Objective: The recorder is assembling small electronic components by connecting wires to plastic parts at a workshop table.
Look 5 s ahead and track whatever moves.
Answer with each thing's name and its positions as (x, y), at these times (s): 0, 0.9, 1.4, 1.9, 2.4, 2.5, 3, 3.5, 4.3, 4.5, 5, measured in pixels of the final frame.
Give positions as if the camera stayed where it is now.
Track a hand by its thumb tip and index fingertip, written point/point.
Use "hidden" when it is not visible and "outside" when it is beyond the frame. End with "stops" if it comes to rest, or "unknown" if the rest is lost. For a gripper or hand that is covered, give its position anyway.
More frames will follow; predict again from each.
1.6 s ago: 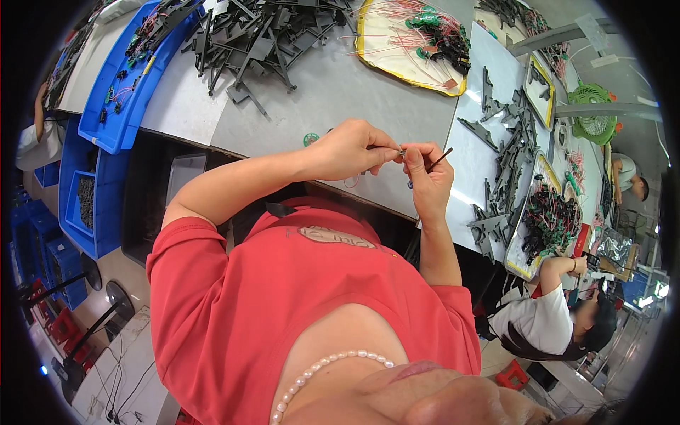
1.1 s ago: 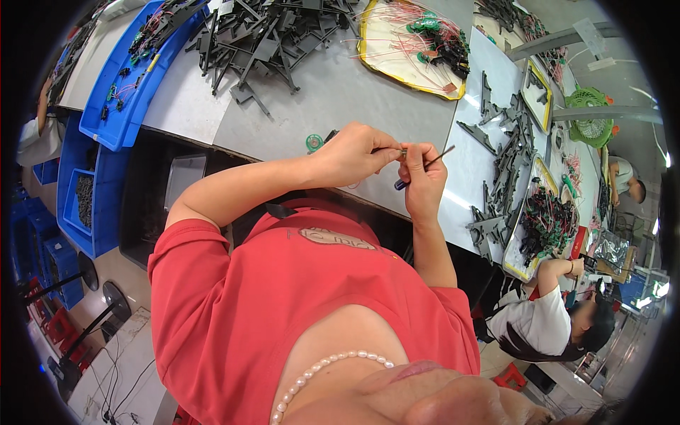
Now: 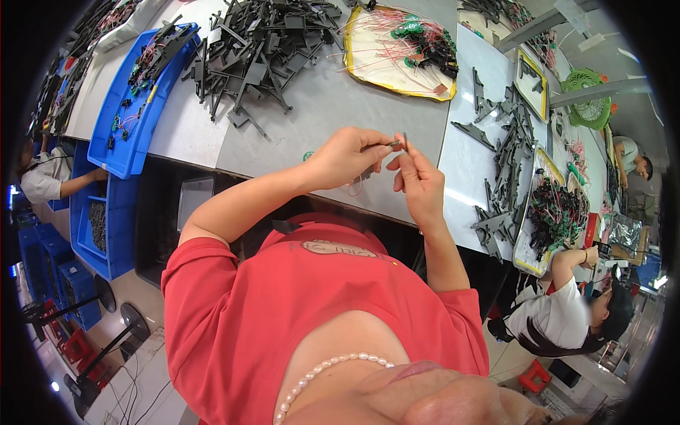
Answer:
blue-handled screwdriver: (407, 152) (421, 165) (417, 162) (447, 136) (420, 144) (420, 144) (418, 145) (420, 145) hidden hidden hidden
dark plastic bracket with square tab: (378, 147) (383, 151) (381, 152) (394, 157) (390, 141) (390, 141) (388, 140) (387, 141) (378, 137) (392, 110) (404, 91)
wire harness with green circuit board: (309, 157) (310, 158) (309, 158) (341, 186) (330, 183) (330, 183) (330, 184) (332, 186) (314, 179) (333, 167) (397, 102)
left hand: (385, 150)/(391, 152) (390, 153)/(399, 149) (387, 153)/(395, 149) (398, 153)/(406, 162) (389, 153)/(403, 150) (390, 153)/(404, 150) (387, 152)/(401, 146) (386, 158)/(405, 148) (373, 129)/(383, 120) (373, 73)/(344, 27) (388, 111)/(388, 107)
right hand: (402, 159)/(399, 137) (404, 154)/(399, 135) (406, 144)/(393, 136) (434, 122)/(422, 120) (397, 139)/(394, 127) (397, 140)/(395, 127) (395, 138)/(393, 124) (392, 140)/(391, 130) (404, 148)/(403, 141) (421, 134)/(423, 127) (428, 124)/(430, 119)

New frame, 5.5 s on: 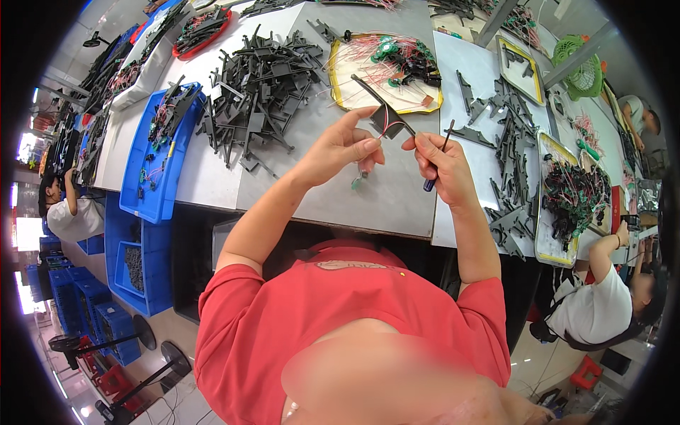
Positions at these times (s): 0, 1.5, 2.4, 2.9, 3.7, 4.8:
blue-handled screwdriver: (440, 156) hidden (445, 196) (442, 199) (442, 210) (441, 189)
dark plastic bracket with square tab: (386, 115) (361, 144) (356, 169) (362, 176) stops
dark plastic cover piece: (472, 135) (466, 125) (366, 179) (360, 183) stops
left hand: (375, 143)/(379, 118) (364, 143)/(377, 139) (370, 183)/(373, 164) (371, 187)/(380, 170) (365, 190)/(380, 171) (373, 189)/(385, 174)
right hand: (419, 135)/(406, 147) (481, 140)/(488, 137) (418, 181)/(415, 168) (413, 179)/(420, 173) (412, 192)/(424, 188) (408, 196)/(415, 162)

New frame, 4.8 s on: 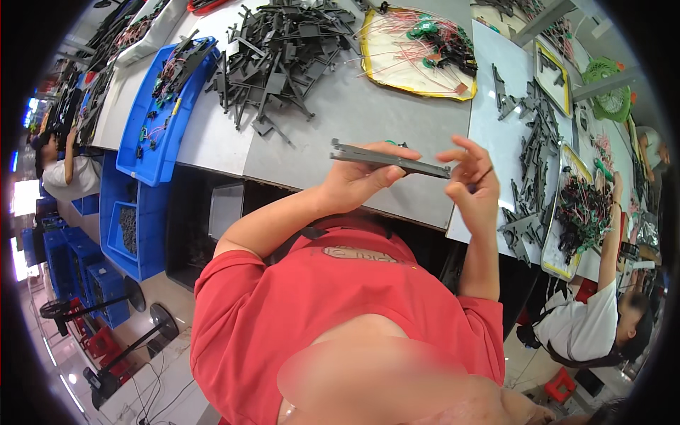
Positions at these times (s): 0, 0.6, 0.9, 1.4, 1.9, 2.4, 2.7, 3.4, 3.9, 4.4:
blue-handled screwdriver: (473, 185) (444, 133) (455, 123) (440, 132) (440, 135) (423, 162) (431, 155) (431, 177) (445, 168) (461, 180)
dark plastic bracket with square tab: (388, 158) (416, 166) (425, 160) (415, 150) (414, 150) (397, 133) (408, 139) (385, 145) (393, 135) (410, 144)
wire harness with green circuit board: (395, 145) (389, 180) (386, 194) (400, 155) (382, 153) (354, 146) (372, 150) (349, 160) (348, 161) (379, 152)
dark plastic cover piece: (388, 165) (425, 170) (433, 160) (422, 152) (422, 151) (404, 133) (415, 138) (391, 144) (399, 134) (415, 142)
left hand: (402, 174)/(415, 158) (420, 182)/(415, 181) (411, 167)/(404, 183) (396, 161)/(391, 159) (386, 156)/(386, 154) (377, 144)/(380, 149) (386, 151)/(387, 155) (398, 101)/(410, 101) (393, 98)/(410, 95) (394, 101)/(410, 109)
right hand: (438, 186)/(448, 150) (418, 119)/(412, 135) (438, 103)/(416, 120) (424, 121)/(406, 134) (421, 123)/(406, 132) (417, 143)/(397, 146) (408, 143)/(398, 140) (403, 171)/(395, 157) (413, 157)/(405, 141) (443, 161)/(428, 146)

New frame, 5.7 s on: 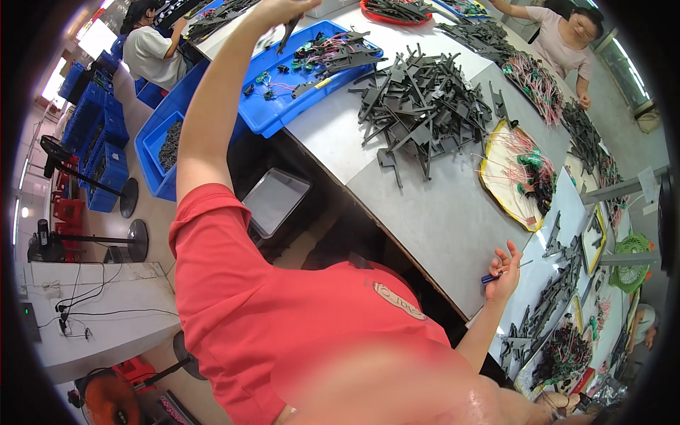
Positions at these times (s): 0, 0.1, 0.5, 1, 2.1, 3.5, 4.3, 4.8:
blue-handled screwdriver: (505, 272) (506, 272) (506, 272) (502, 269) (561, 189) (552, 254) (555, 273) hidden
dark plastic bracket with square tab: (289, 30) (289, 46) (288, 94) stops
dark plastic cover piece: (291, 29) (292, 45) (290, 93) stops
dark plastic bracket with square tab: hidden hidden hidden hidden (433, 182) (493, 194) (526, 227) (507, 248)
wire harness with green circuit board: hidden hidden hidden hidden (527, 154) (478, 270) (470, 269) (469, 265)
left hand: (295, 14)/(297, 6) (306, 36)/(300, 32) (317, 68)/(316, 58) (376, 86)/(367, 83) (458, 170)/(462, 169) (502, 174)/(501, 169) (548, 209)/(553, 223) (535, 240)/(535, 255)
right hand: (521, 247)/(508, 237) (523, 252)/(511, 241) (520, 254)/(509, 244) (506, 248)/(488, 247) (545, 169)/(546, 164) (523, 235)/(523, 224) (532, 256)/(534, 247) (540, 253)/(547, 243)

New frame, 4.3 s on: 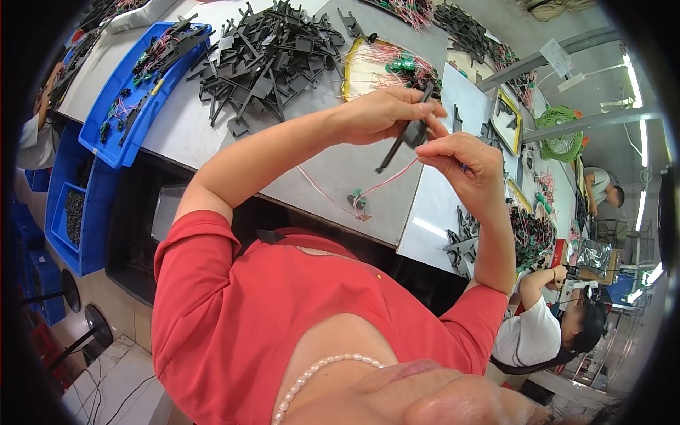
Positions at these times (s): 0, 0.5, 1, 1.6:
blue-handled screwdriver: (464, 167) hidden hidden (459, 186)
dark plastic bracket with square tab: (411, 131) (395, 160) (395, 173) (394, 172)
left hand: (429, 103)/(443, 115) (426, 140)/(434, 156) (430, 159)/(433, 171) (414, 173)/(414, 176)
right hand: (427, 158)/(424, 147) (439, 151)/(441, 138) (436, 159)/(442, 148) (427, 172)/(425, 162)

